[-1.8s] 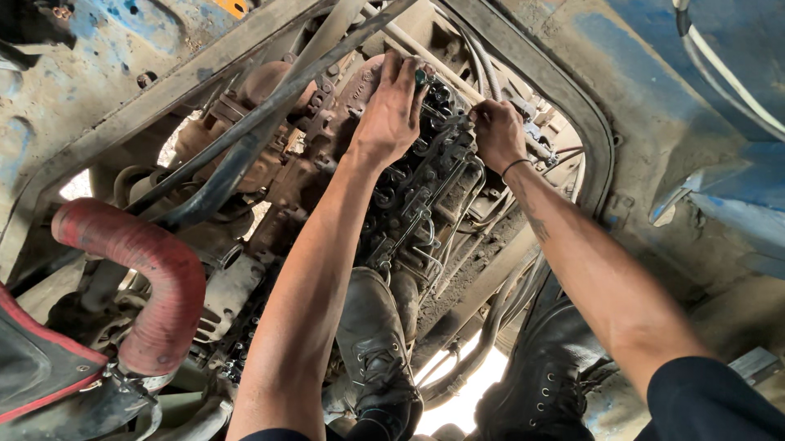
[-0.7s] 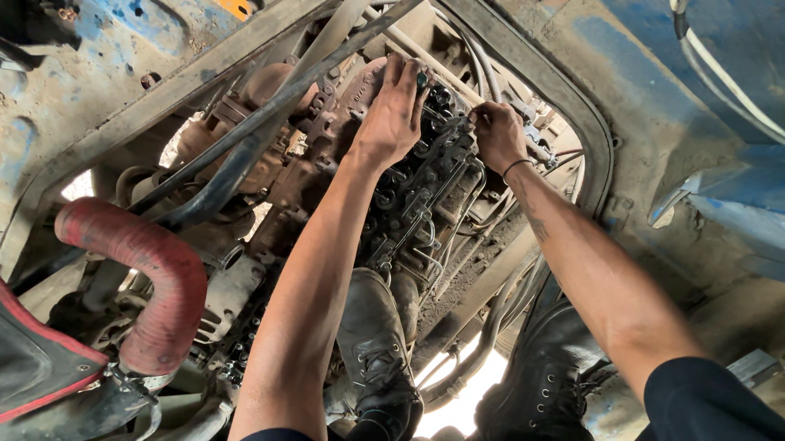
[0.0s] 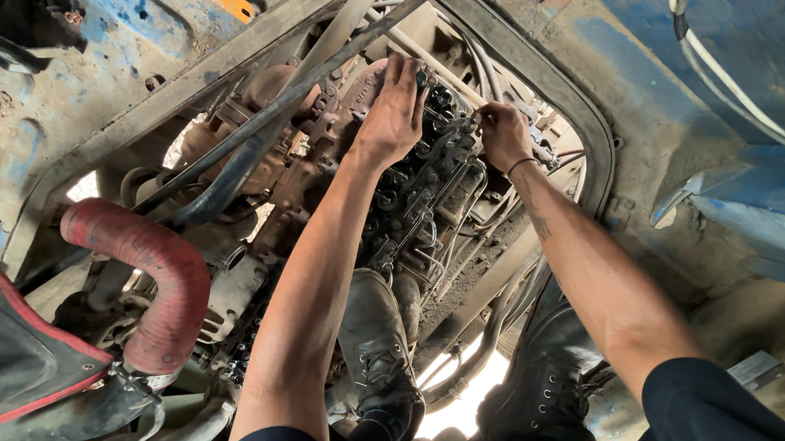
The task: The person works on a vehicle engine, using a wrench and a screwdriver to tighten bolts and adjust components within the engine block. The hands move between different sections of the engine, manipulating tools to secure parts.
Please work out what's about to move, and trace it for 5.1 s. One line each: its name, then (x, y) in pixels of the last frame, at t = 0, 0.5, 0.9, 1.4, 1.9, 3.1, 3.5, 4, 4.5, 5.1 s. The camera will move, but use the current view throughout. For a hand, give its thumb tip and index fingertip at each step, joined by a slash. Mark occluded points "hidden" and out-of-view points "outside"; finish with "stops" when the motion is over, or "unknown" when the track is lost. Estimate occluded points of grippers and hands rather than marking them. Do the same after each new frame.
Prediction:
left hand: (420, 90)/(412, 54) (419, 94)/(411, 54) (417, 92)/(409, 51) (420, 93)/(411, 54) (421, 91)/(418, 59) (424, 84)/(428, 61) (428, 85)/(431, 62) (427, 87)/(430, 62) (422, 87)/(431, 65) (428, 79)/(428, 72)
right hand: (479, 118)/(475, 120) (479, 117)/(474, 118) (476, 116)/(474, 116) (476, 117)/(475, 117) (478, 109)/(480, 123) (349, 172)/(373, 186) (353, 174)/(350, 177) (372, 176)/(370, 187) (374, 174)/(369, 189) (349, 159)/(344, 161)

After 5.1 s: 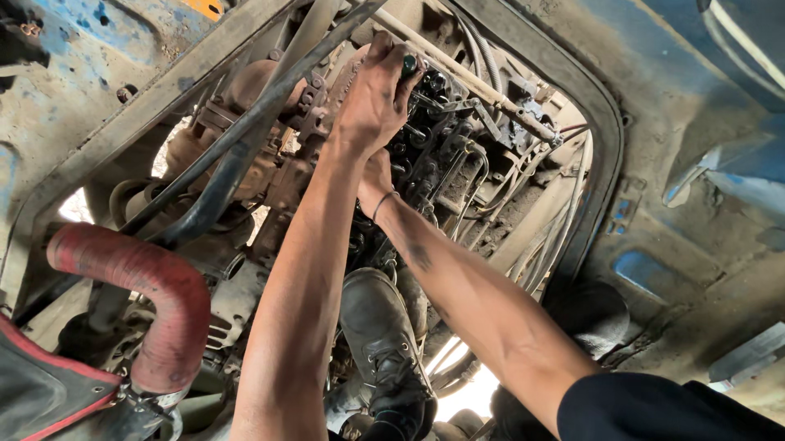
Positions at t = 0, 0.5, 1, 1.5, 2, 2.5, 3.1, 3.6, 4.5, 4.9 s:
green-handled screwdriver: (410, 64) (409, 69) (402, 75) (322, 29) (211, 115) (241, 122) (246, 125) (256, 131) (234, 117) (234, 125)
steel ring wrench: hidden hidden (369, 195) (393, 141) (395, 132) (394, 133) (392, 125) (401, 129) (419, 111) (423, 113)
left hand: (416, 63)/(415, 54) (416, 71)/(415, 48) (405, 76)/(405, 53) (334, 61)/(320, 40) (218, 122)/(195, 114) (281, 142)/(228, 119) (276, 140)/(228, 122) (291, 155)/(234, 114) (275, 152)/(220, 112) (277, 154)/(210, 96)
right hand: (343, 153)/(338, 155) (355, 147)/(348, 154) (377, 160)/(373, 180) (386, 162)/(368, 181) (389, 158)/(375, 190) (387, 156)/(363, 182) (387, 142)/(357, 155) (387, 143)/(358, 160) (434, 143)/(430, 166) (439, 148)/(438, 170)

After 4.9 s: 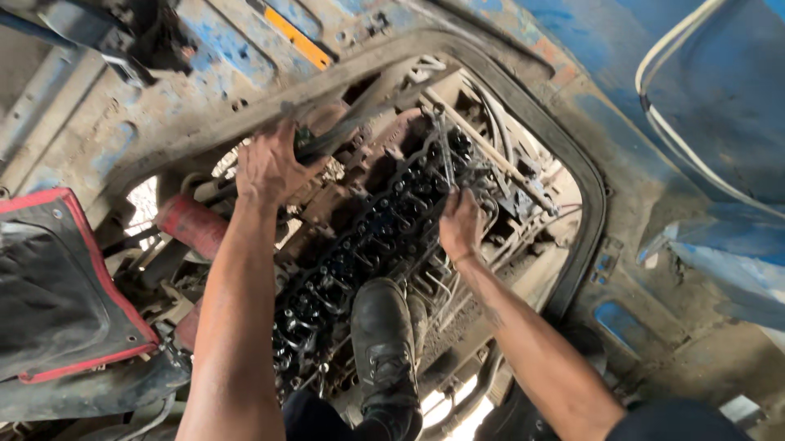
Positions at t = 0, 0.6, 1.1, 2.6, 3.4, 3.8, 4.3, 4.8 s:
green-handled screwdriver: (302, 135) (309, 139) (304, 138) (310, 140) (478, 177) (433, 119) hidden hidden
steel ring wrench: (446, 159) (341, 39) (411, 28) stops
thin metal feeler gauge: (478, 160) (478, 160) (478, 160) (489, 171) (494, 167) (491, 166) stops
left hand: (327, 164)/(290, 111) (330, 165)/(299, 124) (325, 166)/(295, 124) (332, 163)/(305, 124) (466, 162)/(463, 157) (439, 134)/(437, 124) (446, 135)/(436, 135) (448, 132)/(433, 132)
right hand: (454, 190)/(450, 208) (378, 70)/(384, 63) (484, 139)/(485, 135) (502, 169)/(497, 167) stops

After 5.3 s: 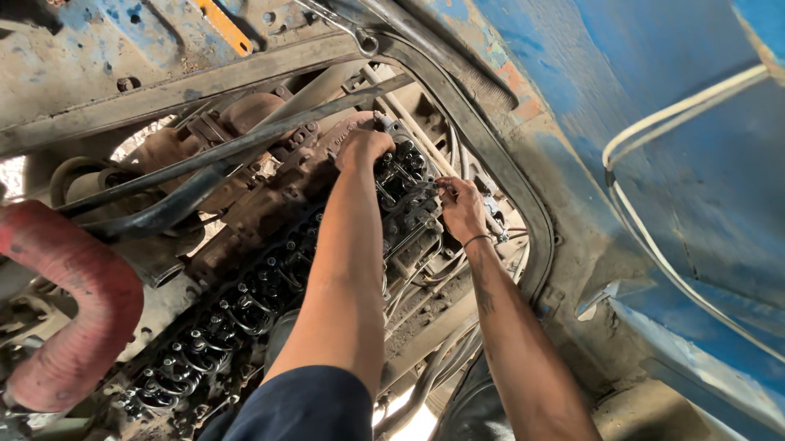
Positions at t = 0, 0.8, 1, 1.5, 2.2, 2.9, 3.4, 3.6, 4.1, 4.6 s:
green-handled screwdriver: hidden (368, 135) (356, 134) (365, 150) (401, 194) (403, 196) (374, 180) (368, 183) (371, 178) (366, 176)
left hand: (391, 145)/(374, 150) (376, 143)/(371, 149) (367, 144)/(361, 152) (369, 166)/(373, 158) (387, 192)/(396, 191) (389, 196)/(389, 188) (379, 189)/(377, 169) (374, 195)/(366, 175) (375, 189)/(365, 171) (369, 184)/(364, 176)
right hand: (442, 194)/(438, 184) (443, 194)/(438, 186) (451, 195)/(446, 188) (461, 195)/(455, 194) (442, 198)/(435, 191) (438, 193)/(433, 189) (437, 195)/(441, 187) (436, 196)/(440, 189) (433, 192)/(436, 188) (456, 189)/(450, 178)

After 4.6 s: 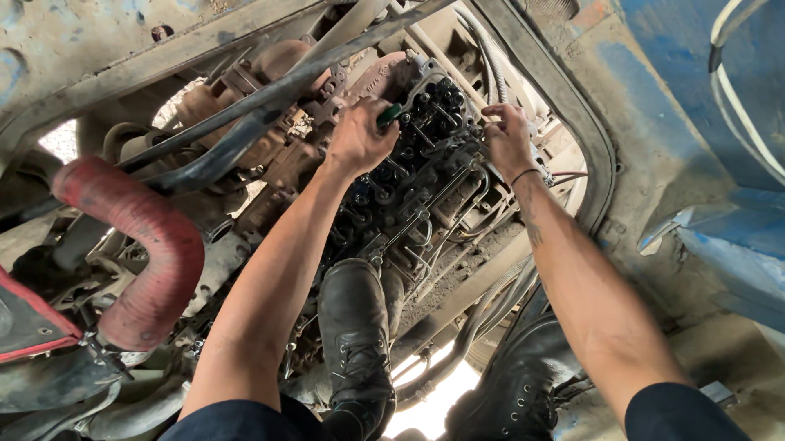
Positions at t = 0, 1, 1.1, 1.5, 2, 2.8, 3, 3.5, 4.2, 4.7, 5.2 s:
green-handled screwdriver: (389, 115) (387, 99) (394, 109) (424, 142) (425, 141) (399, 62) (395, 59) (399, 61) (402, 96) (399, 93) (394, 94)
steel ring wrench: outside outside outside outside outside outside outside outside outside outside (401, 53)
thin metal feeler gauge: (476, 126) (471, 137) (474, 137) (473, 141) (472, 138) (474, 145) (472, 144) (472, 145) (472, 141) hidden hidden
left hand: (392, 124)/(386, 115) (397, 104)/(394, 98) (401, 118)/(400, 111) (424, 150)/(421, 131) (425, 149)/(429, 131) (411, 68)/(406, 51) (409, 63)/(395, 44) (411, 64)/(403, 45) (411, 103)/(419, 86) (405, 103)/(411, 74) (400, 105)/(400, 76)
right hand: (488, 126)/(481, 114) (485, 148)/(483, 140) (486, 147)/(486, 141) (484, 152)/(484, 141) (484, 152)/(481, 140) (481, 153)/(483, 141) (485, 153)/(481, 141) (478, 153)/(480, 141) (480, 151)/(483, 140) (469, 104)/(479, 85) outside

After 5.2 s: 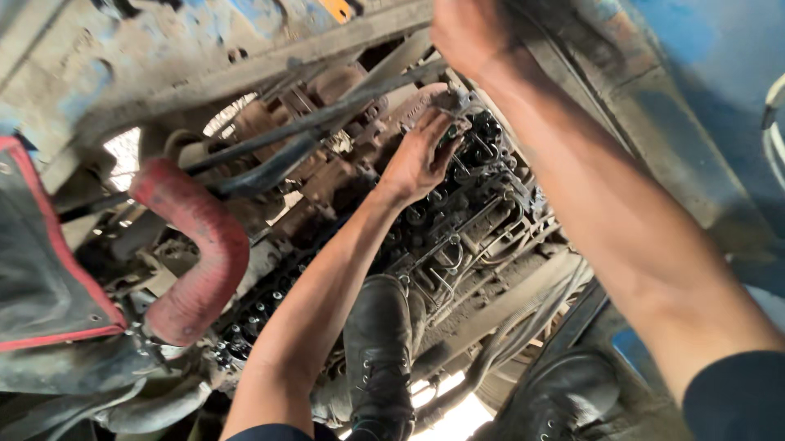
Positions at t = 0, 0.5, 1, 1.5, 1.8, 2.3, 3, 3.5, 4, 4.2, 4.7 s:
green-handled screwdriver: (451, 130) (440, 133) (425, 116) (437, 128) (436, 126) (438, 128) (443, 131) (445, 132) (448, 131) (452, 136) (453, 135)
steel ring wrench: (480, 93) (482, 162) (502, 155) (490, 150) (490, 150) (487, 151) (490, 157) (493, 164) (494, 148) stops
left hand: (455, 141)/(460, 114) (452, 139)/(458, 118) (435, 123)/(438, 106) (444, 134)/(454, 116) (446, 134)/(452, 119) (448, 134)/(454, 115) (445, 142)/(457, 114) (447, 143)/(460, 113) (448, 142)/(463, 121) (453, 143)/(466, 128) (452, 147)/(467, 127)
right hand: (457, 28)/(455, 25) (502, 181)/(498, 179) (506, 154)/(517, 164) (499, 148)/(515, 152) (500, 148)/(514, 150) (498, 152)/(513, 154) (501, 162)/(511, 170) (505, 170)/(508, 176) (499, 149)/(511, 153) (500, 149)/(513, 153) (500, 152)/(520, 156)

